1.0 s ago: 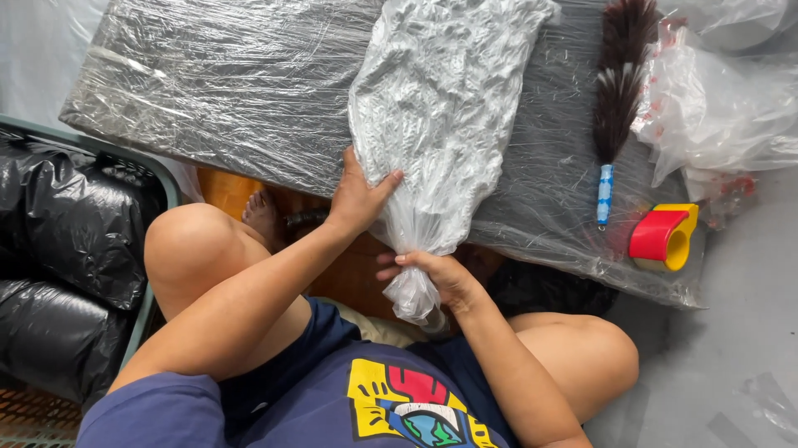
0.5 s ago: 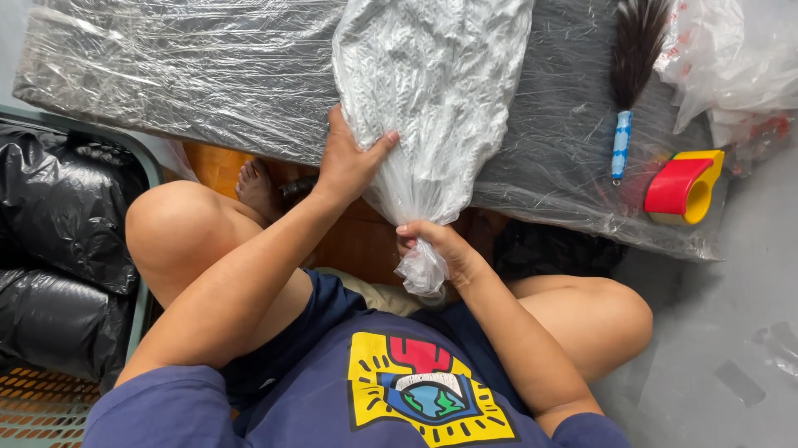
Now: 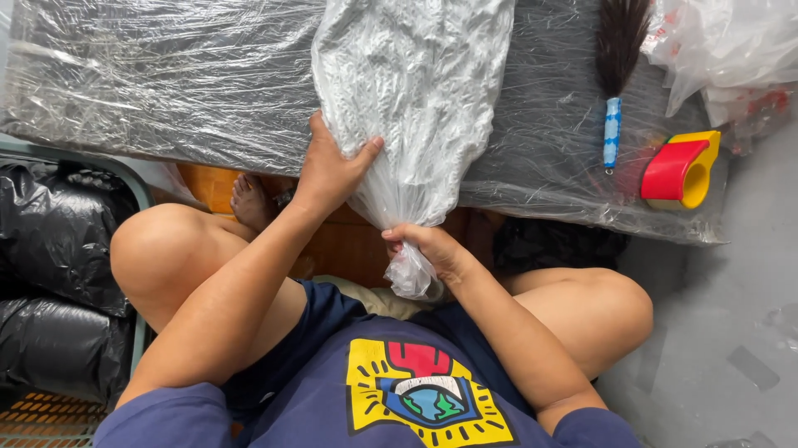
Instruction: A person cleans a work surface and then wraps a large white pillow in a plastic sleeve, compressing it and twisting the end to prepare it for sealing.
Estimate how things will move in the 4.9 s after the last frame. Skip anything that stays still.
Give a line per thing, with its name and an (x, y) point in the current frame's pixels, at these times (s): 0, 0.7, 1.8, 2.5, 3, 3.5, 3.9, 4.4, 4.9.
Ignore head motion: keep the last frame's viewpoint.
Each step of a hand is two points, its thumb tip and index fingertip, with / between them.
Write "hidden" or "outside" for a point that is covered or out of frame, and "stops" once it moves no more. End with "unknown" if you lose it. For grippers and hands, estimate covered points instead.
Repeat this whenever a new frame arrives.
white pillow in clear plastic sleeve: (411, 81) (415, 63) (414, 63) (424, 50) (433, 54) (427, 53) (436, 43) (428, 43) (396, 38)
gray vacuum hose with nozzle: (431, 291) (434, 291) (436, 292) (455, 299) hidden hidden hidden hidden (440, 266)
left hand: (379, 138)/(328, 112) (380, 138)/(329, 120) (383, 137)/(330, 122) outside outside outside outside outside unknown
right hand: (385, 232)/(401, 245) (385, 234)/(401, 247) (386, 235)/(404, 246) (400, 237)/(416, 250) (395, 238)/(404, 243) (391, 239)/(400, 240) (394, 239)/(407, 245) (392, 237)/(405, 242) (381, 218)/(391, 220)

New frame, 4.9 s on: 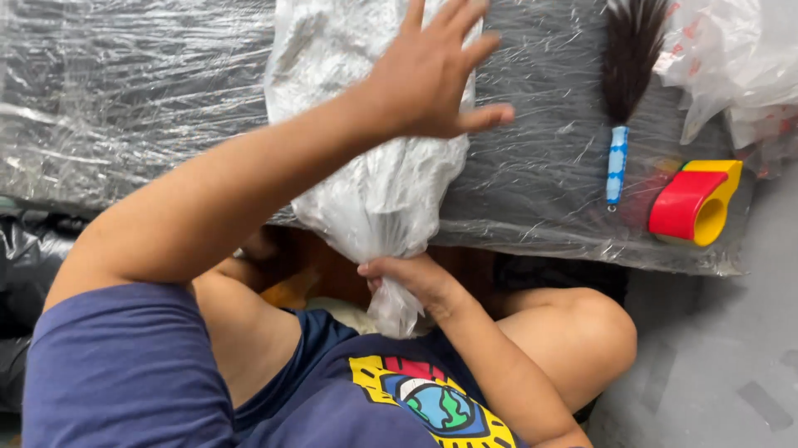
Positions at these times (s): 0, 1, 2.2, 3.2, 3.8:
white pillow in clear plastic sleeve: (372, 81) (360, 112) (336, 111) (341, 107) (335, 128)
gray vacuum hose with nozzle: (421, 324) (407, 356) (372, 363) (365, 364) (367, 354)
right hand: (361, 271)/(371, 273) (358, 276)/(369, 282) (369, 248)/(347, 261) (353, 226)/(350, 245) (354, 221)/(350, 244)

